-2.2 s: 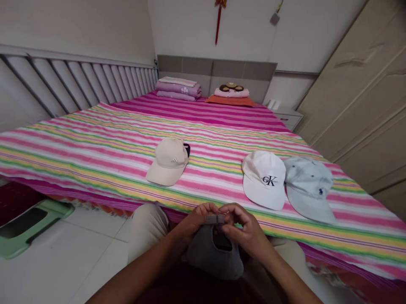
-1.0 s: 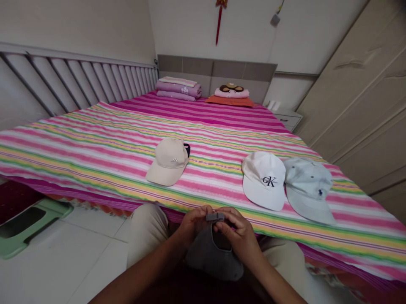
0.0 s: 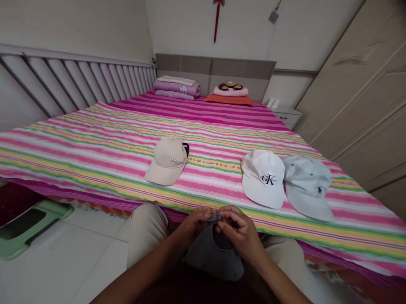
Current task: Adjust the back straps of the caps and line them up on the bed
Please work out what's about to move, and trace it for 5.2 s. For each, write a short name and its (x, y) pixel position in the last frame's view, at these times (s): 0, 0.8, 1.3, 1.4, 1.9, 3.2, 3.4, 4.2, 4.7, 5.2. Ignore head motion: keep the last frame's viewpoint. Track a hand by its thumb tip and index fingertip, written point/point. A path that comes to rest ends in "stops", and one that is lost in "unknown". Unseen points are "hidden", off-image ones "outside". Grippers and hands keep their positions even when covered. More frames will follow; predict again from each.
grey cap with Always lettering: (214, 251) (214, 251) (213, 256) (213, 256) (213, 254) (219, 240) (223, 230) (218, 226) (212, 227) (212, 230)
left hand: (210, 215)/(208, 219) (213, 218)/(207, 219) (218, 218)/(219, 226) (218, 217)/(219, 224) (217, 219)/(220, 221) (204, 211)/(212, 207) (202, 200)/(203, 202) (194, 188)/(195, 195) (192, 188)/(195, 189) (183, 193)/(193, 198)
right hand: (219, 221)/(216, 218) (224, 221)/(220, 218) (219, 227)/(220, 219) (221, 221)/(221, 219) (223, 219)/(226, 217) (245, 205)/(242, 210) (243, 193)/(241, 196) (245, 203)/(239, 200) (243, 209)/(229, 204) (244, 208)/(231, 203)

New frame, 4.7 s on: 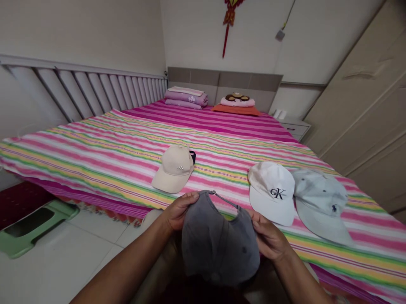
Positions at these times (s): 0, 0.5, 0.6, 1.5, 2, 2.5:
grey cap with Always lettering: (219, 241) (220, 245) (220, 246) (220, 248) (226, 247) (214, 223)
left hand: (200, 198)/(202, 199) (191, 203)/(201, 209) (188, 209)/(203, 216) (195, 199)/(212, 208) (204, 200)/(224, 212) (192, 177)/(201, 179)
right hand: (253, 225)/(238, 218) (254, 224)/(240, 217) (251, 220)/(236, 212) (250, 219)/(243, 216) (246, 213)/(239, 208) (236, 228)/(227, 231)

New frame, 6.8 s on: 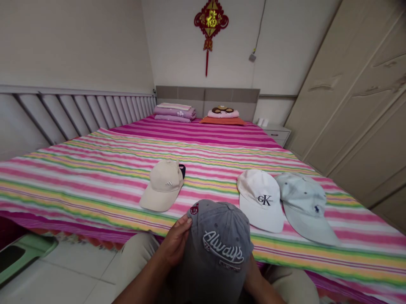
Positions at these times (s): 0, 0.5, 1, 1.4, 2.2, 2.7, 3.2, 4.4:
grey cap with Always lettering: (216, 250) (213, 248) (206, 245) (207, 241) (209, 233) (221, 189) stops
left hand: (194, 220)/(199, 212) (190, 220)/(195, 210) (184, 218)/(188, 210) (186, 218)/(190, 205) (191, 209)/(195, 200) (207, 176)/(209, 170) (211, 184)/(210, 181) (209, 191)/(206, 185)

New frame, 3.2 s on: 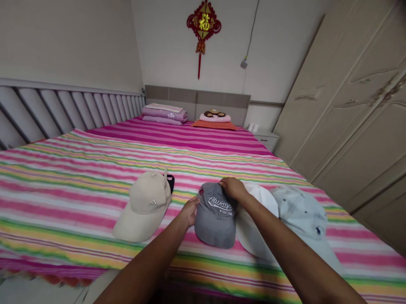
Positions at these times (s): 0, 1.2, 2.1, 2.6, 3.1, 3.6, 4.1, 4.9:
beige baseball cap: (145, 205) (145, 205) (145, 205) (144, 207) (123, 198) (120, 203) (150, 208) outside
dark navy baseball cap: (171, 182) (171, 182) (171, 182) (171, 182) (151, 177) (147, 182) (122, 208) (122, 208)
left hand: (203, 200)/(202, 197) (201, 210)/(198, 203) (176, 241)/(175, 232) (133, 229)/(133, 222) (117, 227)/(111, 216) (115, 229)/(113, 233) (149, 263)/(148, 258) (162, 265)/(167, 267)
right hand: (219, 183)/(222, 186) (234, 247)/(229, 247) (234, 256)/(228, 245) (236, 273)/(228, 258) (237, 275)/(227, 259) (236, 275)/(227, 259) (220, 271)/(217, 250) (233, 289)/(223, 251)

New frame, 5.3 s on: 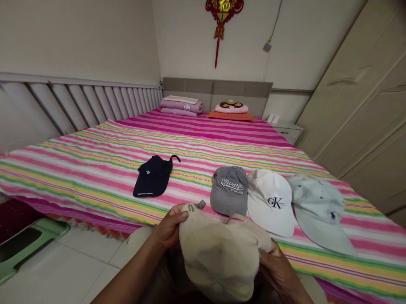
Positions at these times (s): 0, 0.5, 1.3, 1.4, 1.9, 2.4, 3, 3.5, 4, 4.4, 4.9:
beige baseball cap: (221, 252) (222, 262) (231, 273) (231, 273) (230, 274) (229, 268) (226, 275) (224, 277) (224, 278) (224, 277) (222, 274)
left hand: (188, 214)/(194, 210) (201, 215)/(199, 218) (237, 229)/(231, 234) (238, 229)/(233, 234) (233, 235)/(233, 222) (220, 221)/(220, 213) (224, 231)/(223, 218) (222, 234)/(221, 218) (224, 236)/(222, 218) (225, 237)/(224, 219) (225, 238)/(222, 222)
right hand: (253, 249)/(243, 234) (265, 261)/(241, 247) (239, 227)/(239, 228) (235, 229)/(238, 230) (235, 219)/(234, 226) (252, 211)/(242, 217) (243, 225)/(248, 237) (235, 227)/(243, 238) (232, 224)/(239, 235) (230, 227)/(239, 236) (229, 224)/(237, 235)

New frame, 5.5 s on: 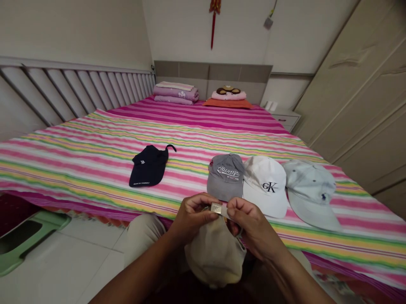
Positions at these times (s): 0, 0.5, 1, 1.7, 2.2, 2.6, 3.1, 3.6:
left hand: (218, 215)/(218, 204) (218, 216)/(217, 205) (217, 218)/(217, 207) (216, 215)/(215, 206) (216, 217)/(215, 207) (206, 202)/(210, 203) (216, 212)/(210, 217) (215, 210)/(207, 214)
right hand: (225, 207)/(230, 215) (226, 209)/(229, 218) (224, 210)/(228, 219) (224, 208)/(228, 216) (222, 210)/(227, 220) (221, 210)/(228, 217) (216, 221)/(216, 220) (221, 223)/(222, 223)

